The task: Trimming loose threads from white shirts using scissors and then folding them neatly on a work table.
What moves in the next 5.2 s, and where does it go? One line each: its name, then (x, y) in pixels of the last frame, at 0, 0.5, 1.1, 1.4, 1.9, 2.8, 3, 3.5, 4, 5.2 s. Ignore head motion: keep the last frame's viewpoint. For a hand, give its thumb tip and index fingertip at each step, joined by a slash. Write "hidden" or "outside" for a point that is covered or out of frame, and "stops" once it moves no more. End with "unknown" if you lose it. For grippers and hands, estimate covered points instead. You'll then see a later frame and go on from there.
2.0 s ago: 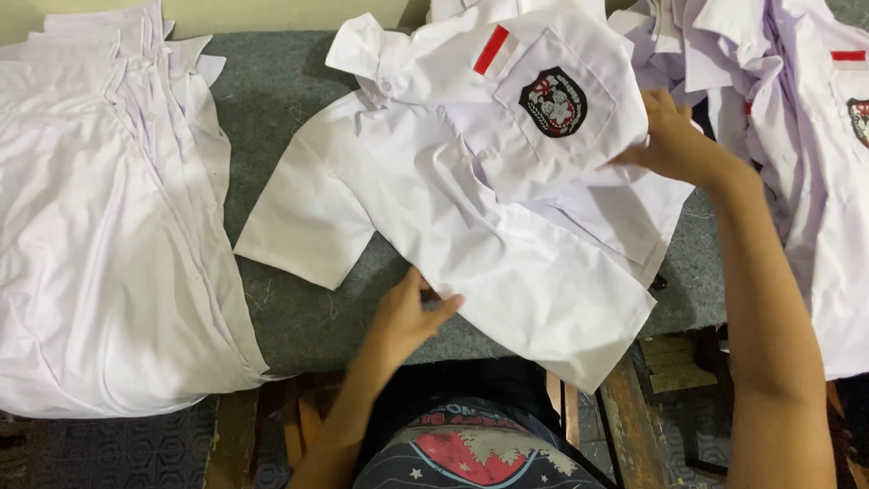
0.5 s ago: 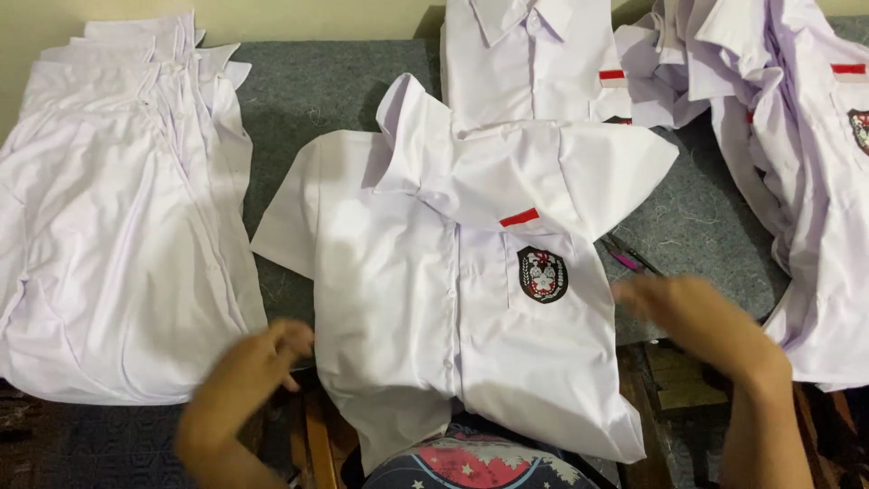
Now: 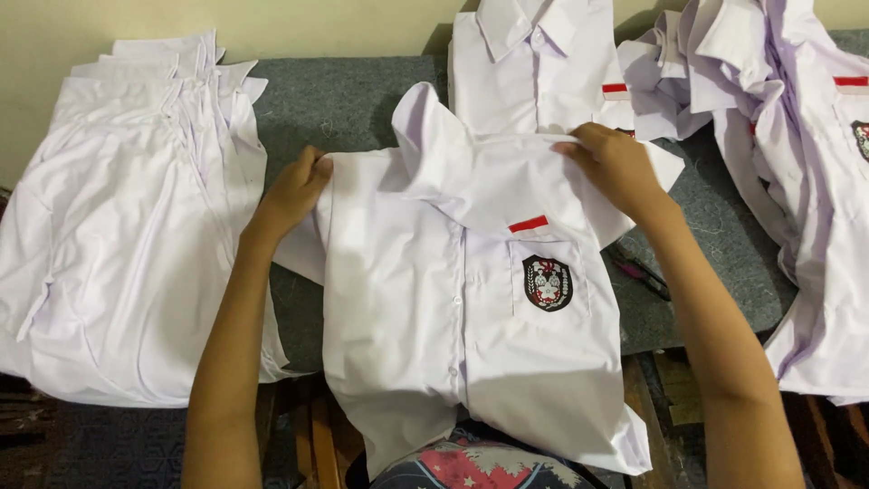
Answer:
white short-sleeved shirt with pocket badge: (464, 285) (481, 263) (478, 260) (476, 273) (477, 267) (479, 267) (479, 263) (474, 273) (474, 267) (473, 258)
left hand: (333, 162)/(329, 163) (311, 136)/(261, 164) (304, 145)/(277, 168) (314, 151)/(313, 145) (428, 165)/(413, 152) (432, 141)/(410, 149) (430, 141)/(416, 142) (457, 100)/(456, 102) (454, 91)/(458, 109) (461, 101)/(459, 110)
right hand: (558, 150)/(570, 143) (656, 124)/(697, 143) (684, 131)/(742, 135) (692, 119)/(689, 120) (732, 183)/(707, 214) (659, 184)/(653, 167) (558, 149)/(555, 142) (487, 125)/(491, 124) (505, 119)/(498, 121) (476, 106)/(475, 119)

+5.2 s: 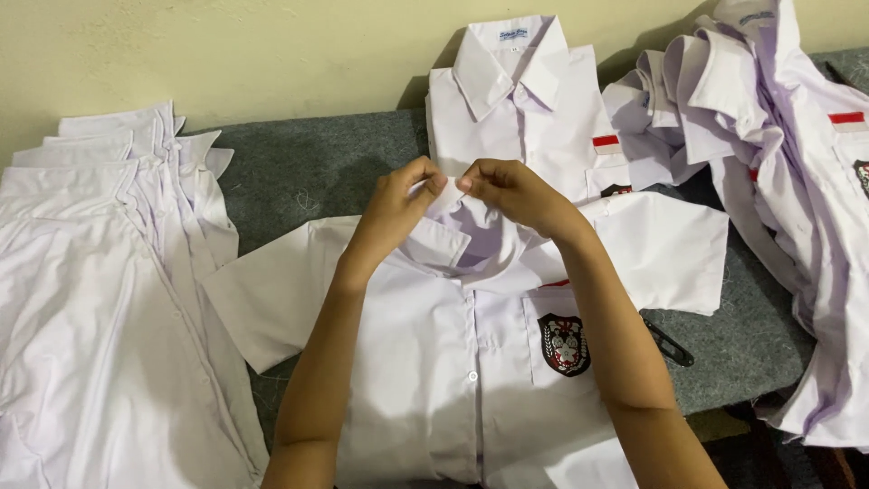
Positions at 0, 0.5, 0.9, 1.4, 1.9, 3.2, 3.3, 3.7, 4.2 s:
white short-sleeved shirt with pocket badge: (472, 340) (472, 344) (475, 344) (477, 350) (475, 353) (475, 360) stops
left hand: (446, 182)/(444, 189) (431, 167)/(428, 177) (451, 204)/(449, 217) (490, 254)/(486, 250) (464, 222)/(458, 233) (478, 207)/(468, 212) (478, 209)/(465, 213) (474, 197)/(466, 208) (443, 202)/(432, 182)
right hand: (462, 184)/(462, 196) (480, 190)/(487, 217) (511, 238)/(516, 253) (501, 302)/(518, 286) (524, 278)/(520, 286) (504, 290)/(537, 250) (497, 284)/(523, 253) (511, 275)/(518, 263) (528, 238)/(516, 216)

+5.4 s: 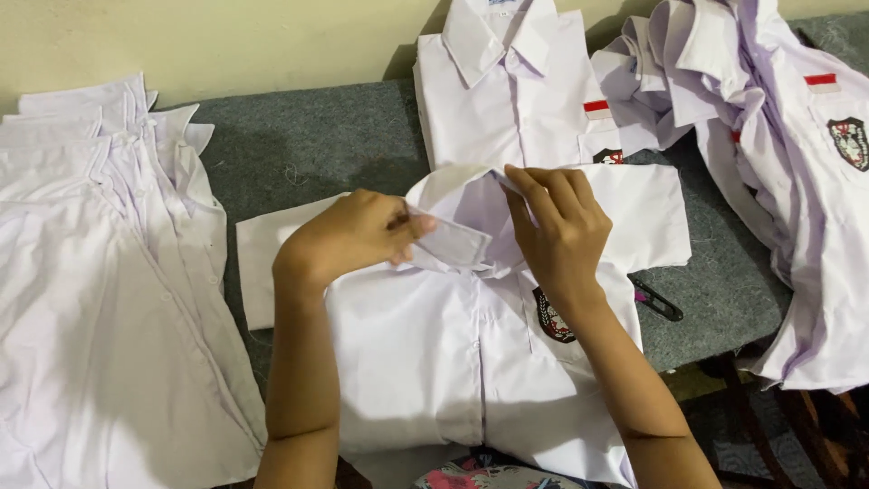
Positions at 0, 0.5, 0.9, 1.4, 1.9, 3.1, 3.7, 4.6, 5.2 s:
left hand: (434, 225)/(411, 240) (479, 191)/(464, 202) (470, 165)/(464, 179) (471, 158)/(473, 168) (474, 183)/(489, 186) (473, 204)/(455, 215) (477, 198)/(445, 207) (424, 164)/(445, 149) (418, 219)/(419, 209)
right hand: (512, 174)/(508, 172) (475, 244)/(535, 193) (452, 272)/(445, 276) (491, 273)/(485, 259) (471, 266)/(496, 248) (498, 252)/(505, 265) (494, 209)/(508, 159) (492, 163)/(485, 143) (533, 214)/(538, 211)

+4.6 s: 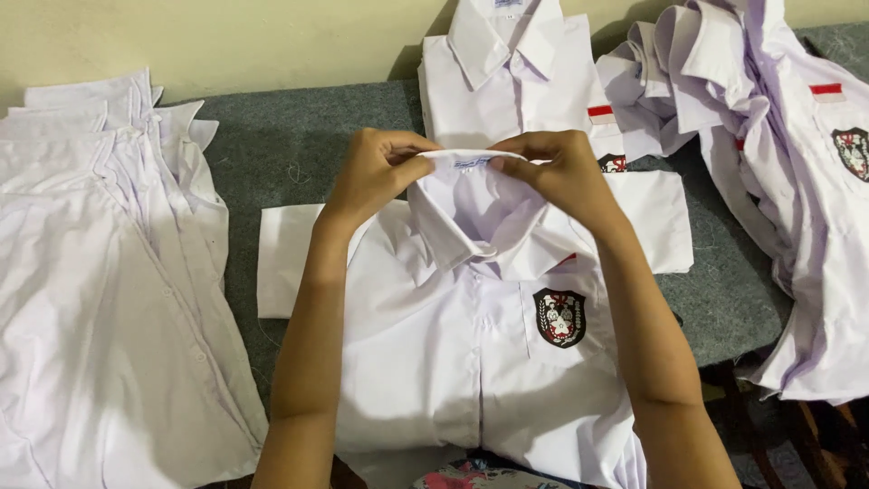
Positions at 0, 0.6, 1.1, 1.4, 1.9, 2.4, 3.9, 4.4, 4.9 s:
left hand: (427, 166)/(448, 151) (419, 220)/(421, 210) (356, 203)/(354, 197) (382, 192)/(370, 176) (435, 163)/(440, 173) (427, 165)/(438, 176) (465, 173)/(461, 154) (506, 161)/(493, 175) (526, 165)/(512, 167)
right hand: (495, 166)/(488, 146) (535, 218)/(540, 215) (583, 190)/(586, 179) (583, 185)/(586, 169) (517, 166)/(506, 160) (517, 158)/(508, 159) (496, 205)/(500, 177) (459, 232)/(469, 230) (455, 227)/(463, 226)

